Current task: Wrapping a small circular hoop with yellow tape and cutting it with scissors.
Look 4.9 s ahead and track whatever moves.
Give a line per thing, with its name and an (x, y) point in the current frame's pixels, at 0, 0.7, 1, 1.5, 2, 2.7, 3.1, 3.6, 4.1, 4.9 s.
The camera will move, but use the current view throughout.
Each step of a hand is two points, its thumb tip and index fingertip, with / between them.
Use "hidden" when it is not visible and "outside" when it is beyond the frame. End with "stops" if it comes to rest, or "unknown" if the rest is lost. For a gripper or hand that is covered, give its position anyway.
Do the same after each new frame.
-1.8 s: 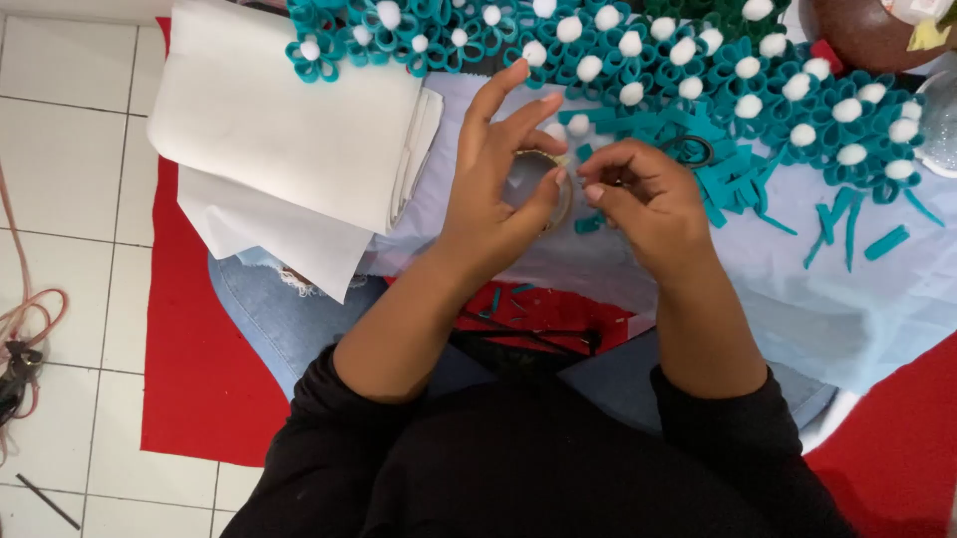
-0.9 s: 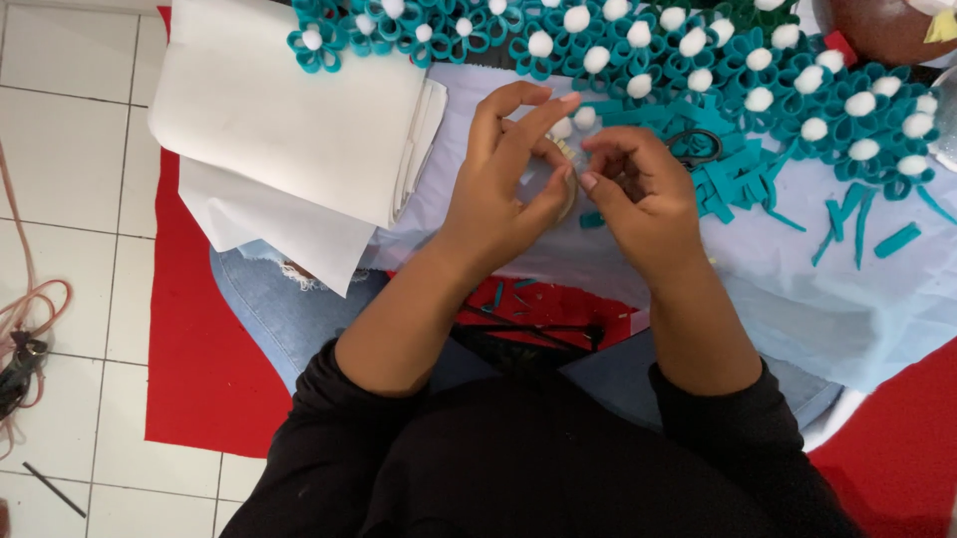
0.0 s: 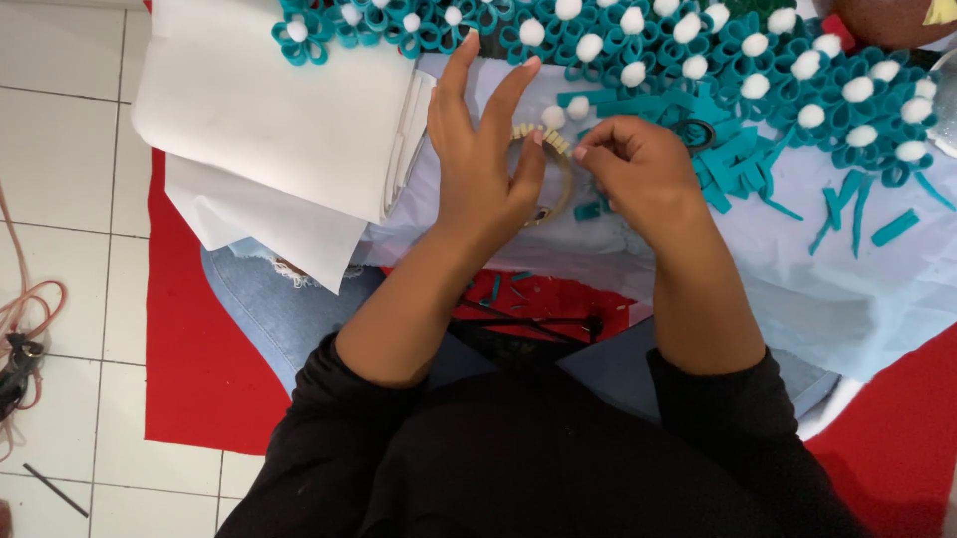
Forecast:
black-handled scissors: (692, 136) (692, 136) (692, 136) (692, 136) (692, 136) (692, 136) (692, 136) (639, 176) (663, 158) (586, 186)
wide yellow tape piece: (473, 33) (473, 35) (467, 34) (462, 21) (554, 63) (564, 79) (552, 79) (538, 79) (523, 70) (512, 73)
small yellow tape strip: hidden hidden hidden hidden (575, 167) (595, 154) (583, 172) (570, 151) (567, 139) (547, 118)
left hand: (535, 139)/(536, 71) (542, 136)/(537, 73) (537, 131)/(532, 72) (523, 128)/(511, 70) (530, 158)/(527, 64) (556, 162)/(553, 87) (574, 179)/(575, 105) (559, 156)/(546, 92) (554, 148)/(534, 86) (532, 133)/(495, 70)
right hand: (584, 155)/(580, 156) (578, 154)/(576, 160) (578, 159)/(578, 159) (603, 142)/(607, 123) (595, 163)/(600, 162) (611, 162)/(605, 164) (592, 180)/(593, 176) (667, 221)/(665, 134) (681, 198)/(675, 127) (574, 236)/(581, 173)

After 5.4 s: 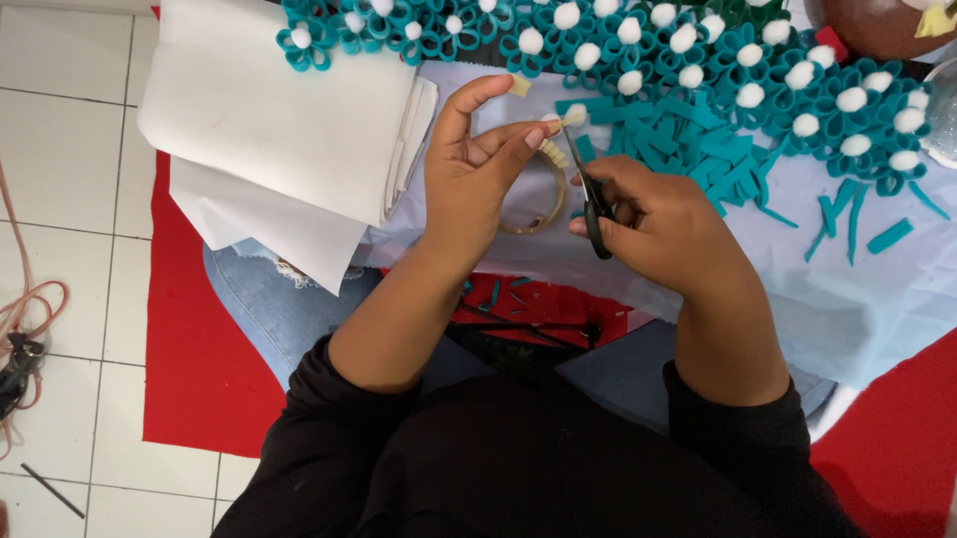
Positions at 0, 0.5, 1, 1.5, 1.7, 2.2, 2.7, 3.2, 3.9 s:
black-handled scissors: (589, 188) (590, 188) (589, 185) (580, 198) (579, 201) (580, 217) (577, 222) (651, 131) (660, 133)
wide yellow tape piece: (519, 85) (520, 85) (519, 85) (496, 67) (500, 69) (502, 68) (495, 63) (512, 70) (555, 89)
small yellow tape strip: (553, 127) (551, 128) (552, 129) (524, 93) (526, 97) (526, 99) (513, 93) (532, 96) hidden
left hand: (537, 144)/(505, 84) (539, 143)/(506, 83) (537, 144)/(507, 86) (536, 147)/(501, 83) (537, 149)/(506, 86) (533, 149)/(508, 85) (513, 140)/(492, 76) (529, 147)/(515, 85) (560, 176)/(566, 122)
right hand: (571, 231)/(581, 176) (573, 229)/(581, 179) (579, 227)/(584, 177) (590, 234)/(582, 179) (587, 232)/(580, 180) (575, 247)/(562, 206) (580, 254)/(549, 221) (660, 172)/(669, 117) (585, 181)/(588, 156)

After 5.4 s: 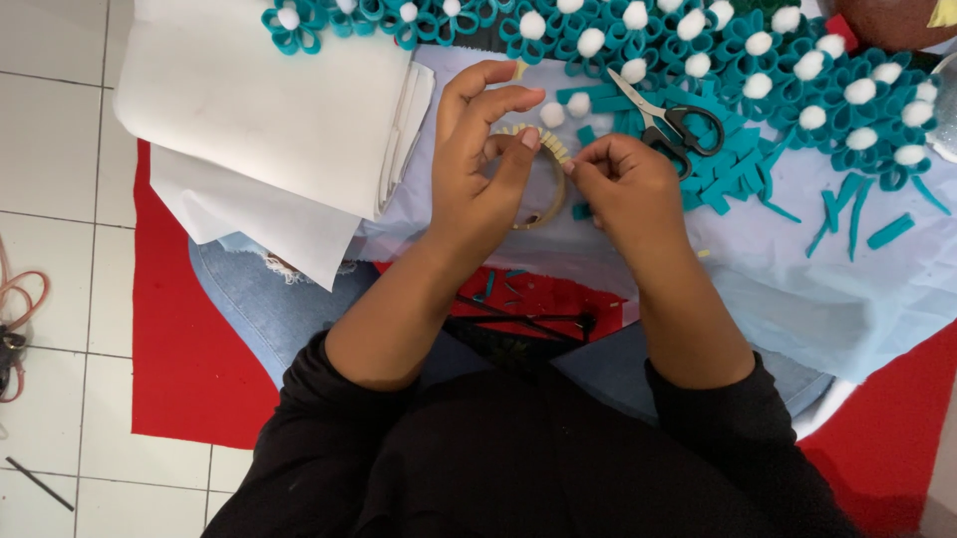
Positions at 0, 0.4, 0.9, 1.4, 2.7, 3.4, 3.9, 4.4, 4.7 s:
small circular hoop: (526, 176) (526, 178) (530, 175) (530, 175) (546, 181) stops
wide yellow tape piece: (519, 69) (519, 68) (530, 69) (561, 77) hidden hidden hidden hidden hidden
left hand: (535, 137)/(542, 99) (536, 138)/(540, 98) (541, 142)/(544, 100) (566, 174)/(577, 117) (557, 146)/(583, 124) stops
right hand: (572, 167)/(579, 172) (571, 165)/(585, 164) (583, 171)/(590, 146) (582, 166)/(584, 159) (588, 175)/(622, 213) (597, 170)/(614, 202) (588, 166)/(600, 179) (580, 168)/(590, 169) (581, 169)/(587, 171)

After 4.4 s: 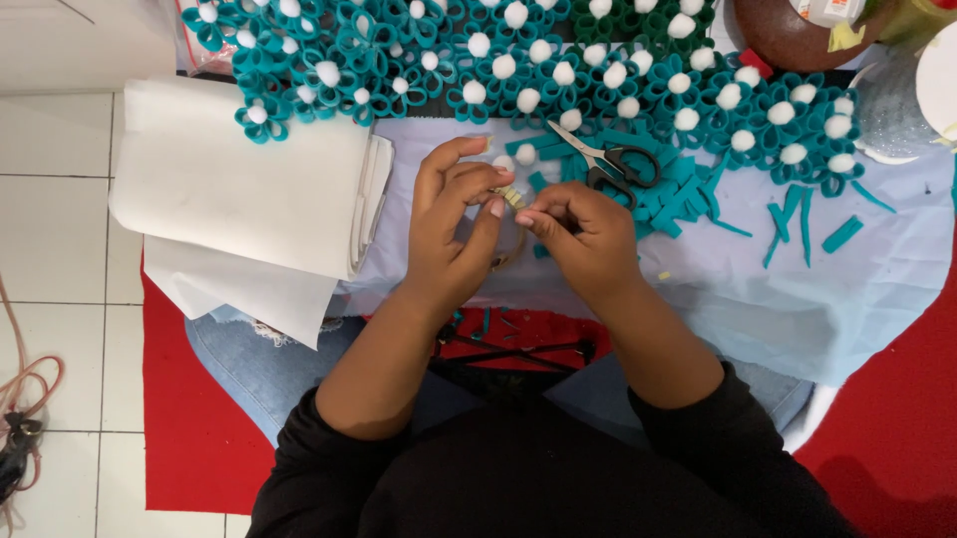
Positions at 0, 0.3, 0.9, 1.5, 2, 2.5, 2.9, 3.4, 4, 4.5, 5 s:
small yellow tape strip: hidden hidden hidden hidden hidden (513, 191) (534, 186) (526, 203) (517, 210) stops
left hand: (493, 194)/(510, 175) (493, 194)/(510, 174) (491, 191)/(509, 175) (492, 193)/(511, 176) (490, 190)/(506, 170) (479, 193)/(472, 136) (501, 207)/(498, 149) (500, 202)/(512, 164) (511, 207)/(512, 155) (516, 212)/(519, 157) (517, 213)/(518, 156)
right hand: (521, 210)/(530, 210) (522, 211)/(529, 212) (526, 212)/(522, 220) (551, 201)/(527, 214) (646, 158)/(610, 190) (598, 165)/(588, 193) (556, 180)/(550, 169) (530, 198)/(534, 201) (539, 211)/(529, 215) stops

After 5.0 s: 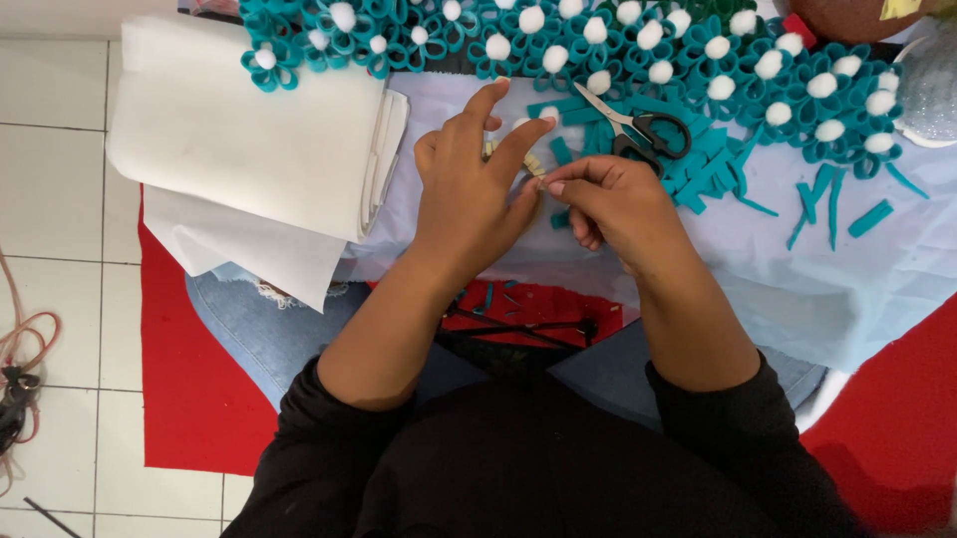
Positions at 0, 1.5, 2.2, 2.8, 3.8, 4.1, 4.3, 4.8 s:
black-handled scissors: (632, 126) (632, 126) (613, 129) (625, 130) (545, 195) (534, 195) (515, 199) (510, 199)
wide yellow tape piece: hidden hidden hidden hidden (483, 120) (482, 126) (473, 131) (463, 123)
left hand: (540, 186)/(548, 122) (486, 146)/(493, 105) (444, 132)/(458, 85) (440, 131)/(452, 76) (479, 147)/(448, 82) (473, 144)/(446, 82) (479, 149)/(445, 81) (473, 146)/(427, 73)
right hand: (559, 184)/(550, 185) (589, 159)/(586, 143) (635, 166)/(647, 104) (658, 166)/(650, 110) (559, 243)/(559, 167) (558, 245)/(559, 167) (548, 245)/(544, 181) (540, 242)/(540, 174)

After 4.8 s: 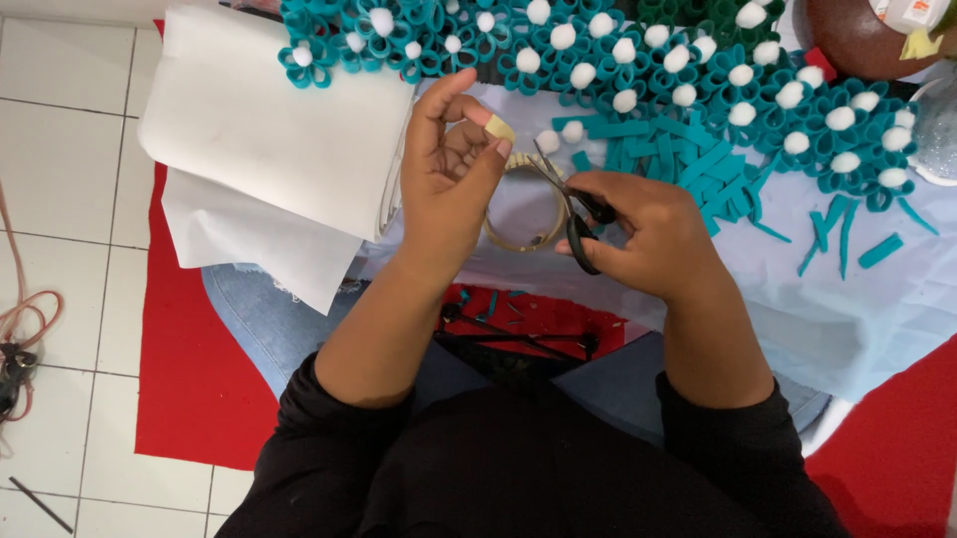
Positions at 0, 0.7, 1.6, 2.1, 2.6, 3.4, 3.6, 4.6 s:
black-handled scissors: (571, 202) (570, 201) (573, 201) (572, 199) (570, 195) (588, 192) (575, 204) (588, 236)
wide yellow tape piece: (499, 129) (538, 153) (536, 153) (534, 151) (532, 149) (519, 140) (509, 109) (519, 125)
left hand: (505, 152)/(470, 78) (535, 177)/(498, 91) (536, 176)/(496, 88) (538, 174)/(497, 89) (533, 172)/(494, 88) (525, 162)/(483, 85) (520, 161)/(473, 80) (517, 165)/(480, 85)
right hand: (563, 250)/(569, 183) (563, 254)/(564, 191) (566, 253)/(565, 188) (564, 248)/(564, 185) (564, 244)/(564, 181) (574, 235)/(584, 170) (584, 248)/(571, 191) (583, 273)/(571, 213)

